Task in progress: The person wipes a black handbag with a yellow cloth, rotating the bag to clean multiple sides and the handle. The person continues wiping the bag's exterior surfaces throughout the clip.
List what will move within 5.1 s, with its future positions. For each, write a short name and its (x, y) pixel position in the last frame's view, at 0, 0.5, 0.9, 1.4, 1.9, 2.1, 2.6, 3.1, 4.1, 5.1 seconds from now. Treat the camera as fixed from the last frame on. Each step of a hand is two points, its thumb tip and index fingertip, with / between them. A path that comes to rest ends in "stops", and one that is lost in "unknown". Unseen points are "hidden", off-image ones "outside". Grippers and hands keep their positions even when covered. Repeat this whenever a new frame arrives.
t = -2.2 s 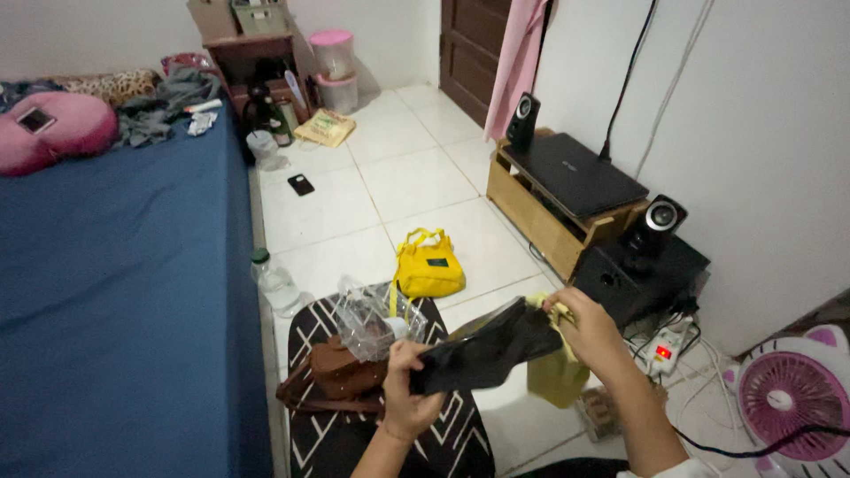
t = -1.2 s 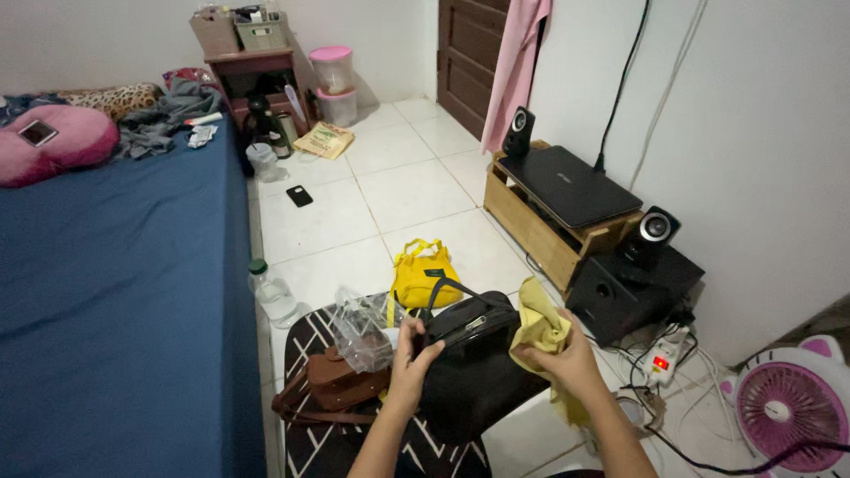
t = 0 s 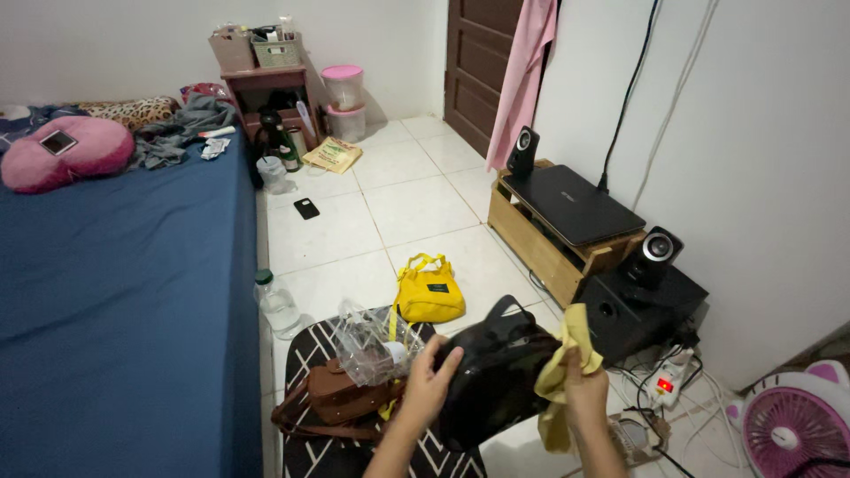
black handbag: (494, 378) (495, 379) (484, 351) (490, 340) (493, 344) (491, 332) (486, 351) (489, 345) (482, 338) (463, 333)
yellow cloth: (564, 369) (580, 360) (528, 361) (528, 362) (545, 344) (534, 370) (594, 403) (532, 374) (524, 383) (558, 373)
left hand: (461, 350)/(454, 345) (444, 345)/(445, 355) (453, 346)/(445, 353) (463, 351)/(453, 354) (464, 342)/(456, 349) (459, 337)/(454, 345) (465, 338)/(457, 343) (468, 341)/(459, 345) (476, 347)/(467, 357) (444, 317)/(435, 334)
right hand: (573, 350)/(567, 356) (605, 335)/(590, 332) (534, 351)/(532, 336) (491, 388)/(500, 373) (516, 344)/(515, 338) (486, 399)/(475, 385) (521, 338)/(518, 321) (491, 406)/(477, 394) (521, 393)/(509, 380) (571, 360)/(558, 346)

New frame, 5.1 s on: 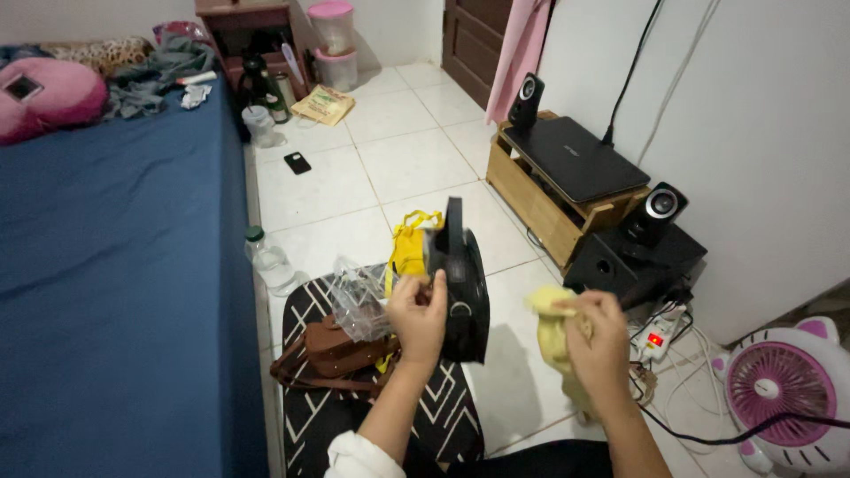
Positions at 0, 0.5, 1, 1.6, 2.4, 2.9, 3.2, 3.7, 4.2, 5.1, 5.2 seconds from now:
black handbag: (461, 292) (467, 296) (469, 302) (462, 278) (464, 328) (464, 319) (469, 332) (469, 320) (500, 293) (466, 295) (456, 293)
yellow cloth: (555, 332) (500, 321) (549, 332) (479, 328) (495, 299) (562, 329) (575, 302) (539, 315) (540, 328) (535, 340) (510, 363)
left hand: (441, 277)/(431, 293) (454, 302)/(449, 313) (452, 296)/(444, 302) (451, 298)/(443, 301) (446, 303)/(441, 299) (390, 292)/(401, 291) (386, 303)/(402, 291) (395, 287)/(389, 281) (484, 300)/(471, 320) (423, 303)/(449, 294) (411, 295)/(436, 285)
right hand: (569, 319)/(556, 305) (488, 359)/(468, 332) (555, 292)/(555, 277) (475, 368)/(468, 356) (526, 298)/(511, 291) (579, 302)/(571, 292) (572, 314)/(567, 284) (501, 366)/(527, 314) (484, 358)/(519, 328) (507, 342)/(531, 326) (510, 343)/(525, 329)

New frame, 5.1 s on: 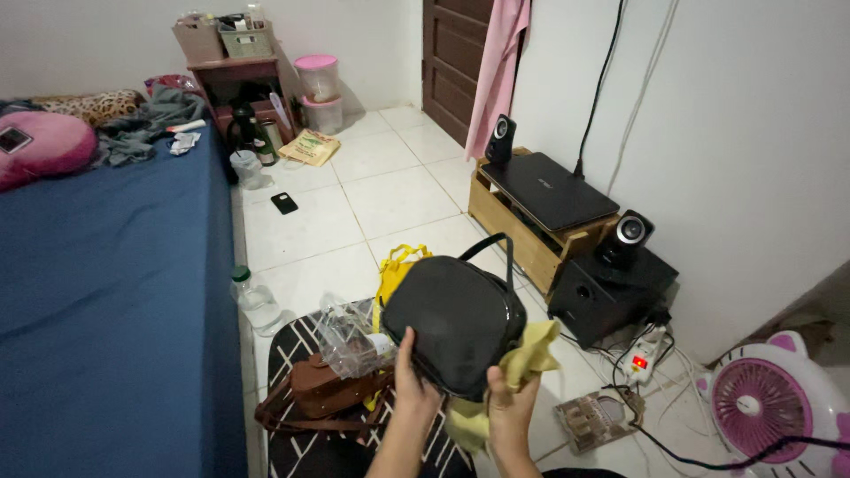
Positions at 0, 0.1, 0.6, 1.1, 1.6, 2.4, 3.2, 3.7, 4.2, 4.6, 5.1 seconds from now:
black handbag: (452, 323) (441, 322) (435, 326) (426, 327) (439, 314) (450, 382) (452, 336) (460, 329) (451, 332) (449, 337) (494, 323)
yellow cloth: (521, 365) (498, 390) (549, 349) (474, 325) (503, 382) (470, 347) (481, 394) (508, 384) (510, 390) (502, 285) (455, 321)
left hand: (410, 333)/(435, 323) (397, 325)/(422, 315) (393, 334)/(368, 326) (444, 342)/(394, 321) (449, 345)/(403, 302) (471, 383)/(455, 352) (445, 367)/(435, 316) (383, 324)/(351, 298) (399, 332)/(400, 326) (412, 327)/(413, 325) (428, 328)/(429, 319)
right hand: (493, 368)/(516, 351) (496, 369)/(511, 355) (590, 340)/(574, 324) (470, 361)/(459, 323) (522, 371)/(518, 353) (468, 375)/(464, 354) (488, 365)/(491, 331) (522, 352)/(519, 330) (512, 343)/(513, 324) (489, 300)/(506, 287) (444, 359)/(444, 348)

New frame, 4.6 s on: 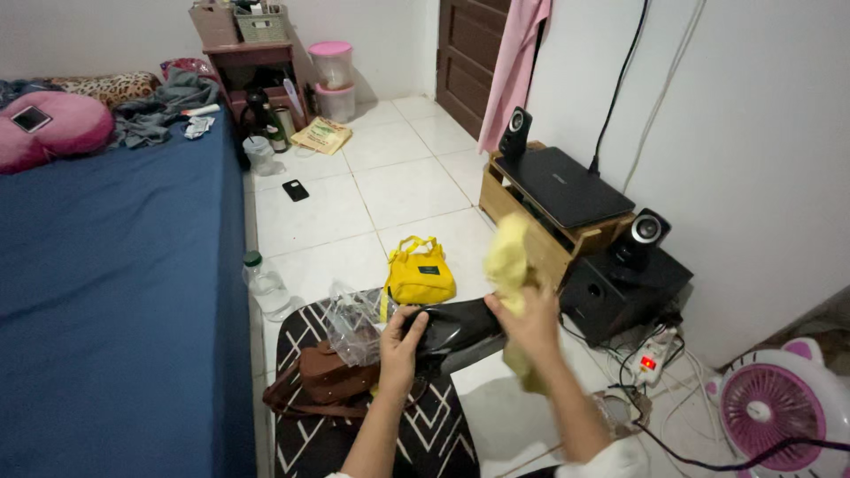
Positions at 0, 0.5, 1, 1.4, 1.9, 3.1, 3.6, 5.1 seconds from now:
black handbag: (458, 329) (504, 317) (458, 326) (461, 324) (462, 349) (487, 310) (451, 335) (450, 327)
yellow cloth: (514, 279) (466, 313) (526, 300) (586, 340) (472, 310) (439, 337) (532, 361) (530, 398)
left hand: (422, 317)/(422, 316) (438, 319)/(439, 310) (416, 315)/(416, 313) (396, 310)/(400, 307) (451, 328)/(443, 326) (458, 343)/(446, 321) (436, 309)/(429, 318) (413, 336)/(421, 331)
right hand: (500, 293)/(518, 281) (454, 351)/(454, 339) (559, 314)/(549, 300) (614, 299)/(598, 293) (478, 316)/(481, 303) (452, 358)/(471, 365) (547, 317)/(549, 318) (562, 360)/(555, 356)

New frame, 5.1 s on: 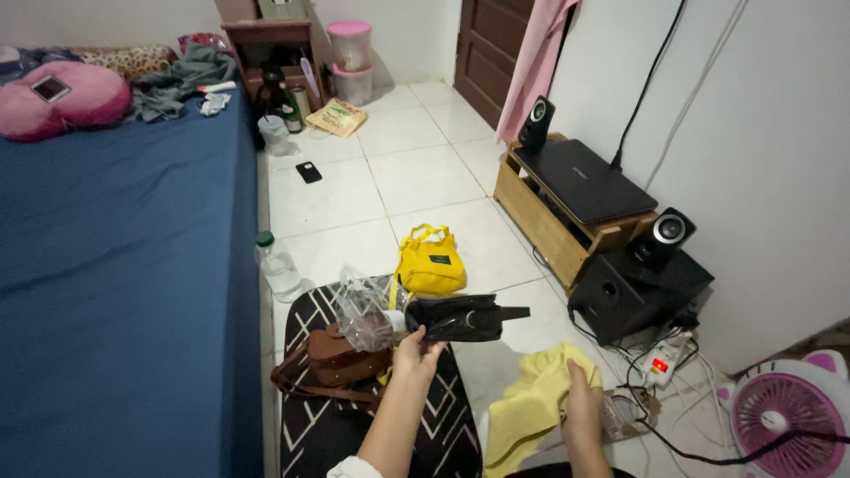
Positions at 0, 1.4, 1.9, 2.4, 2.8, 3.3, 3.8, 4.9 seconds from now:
black handbag: (458, 319) (485, 308) (466, 329) (448, 335) (463, 343) (459, 339) (468, 329) (451, 262)
yellow cloth: (538, 396) (504, 419) (511, 413) (518, 407) (550, 347) (517, 301) (542, 330) (530, 350)
left hand: (421, 326)/(429, 322) (405, 314)/(420, 319) (426, 317)/(436, 323) (443, 334)/(462, 339) (428, 338)/(460, 349) (416, 331)/(439, 342) (422, 332)/(443, 339) (415, 266)/(447, 264)
right hand: (573, 360)/(565, 355) (512, 349)/(524, 348) (516, 349)/(517, 353) (569, 374)/(539, 358) (583, 326)/(559, 314) (511, 328)/(511, 311) (547, 310)/(539, 304) (553, 325)/(555, 308)

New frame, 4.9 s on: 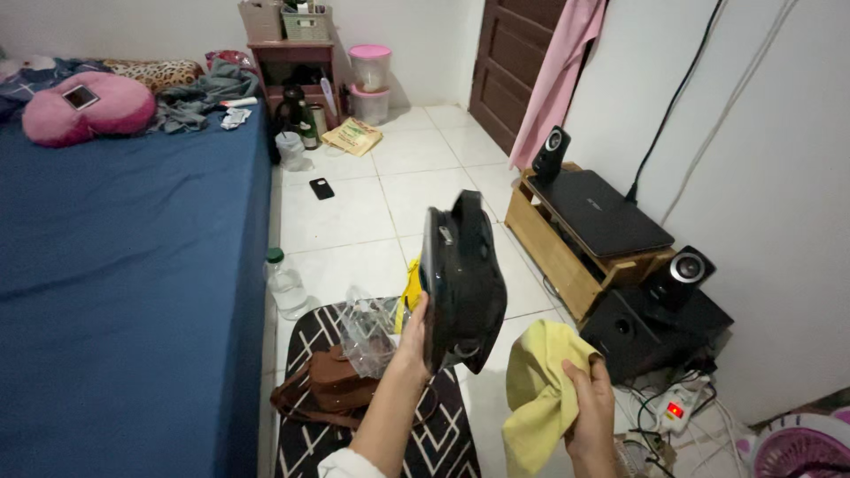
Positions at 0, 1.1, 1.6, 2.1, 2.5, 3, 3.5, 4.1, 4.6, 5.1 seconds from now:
black handbag: (462, 289) (470, 342) (465, 348) (447, 319) (447, 324) (441, 327) (467, 333) (479, 349) (469, 344) (489, 387)
yellow cloth: (542, 388) (550, 349) (538, 343) (544, 381) (494, 298) (511, 363) (506, 311) (538, 352) (576, 358) (551, 341)
left hand: (426, 292)/(458, 292) (430, 343)/(460, 348) (425, 352)/(456, 355) (441, 334)/(464, 338) (428, 353)/(455, 353) (443, 342)/(465, 333) (450, 350)/(475, 354) (448, 360)/(485, 364) (437, 349)/(468, 353) (437, 355)/(450, 350)
right hand: (567, 363)/(569, 344) (558, 315)/(552, 309) (529, 366)/(530, 353) (576, 352)/(572, 335) (476, 309)/(482, 291) (515, 390)/(511, 383) (505, 296)/(521, 267) (572, 361)/(550, 354) (632, 320)/(604, 308) (545, 323)/(554, 306)

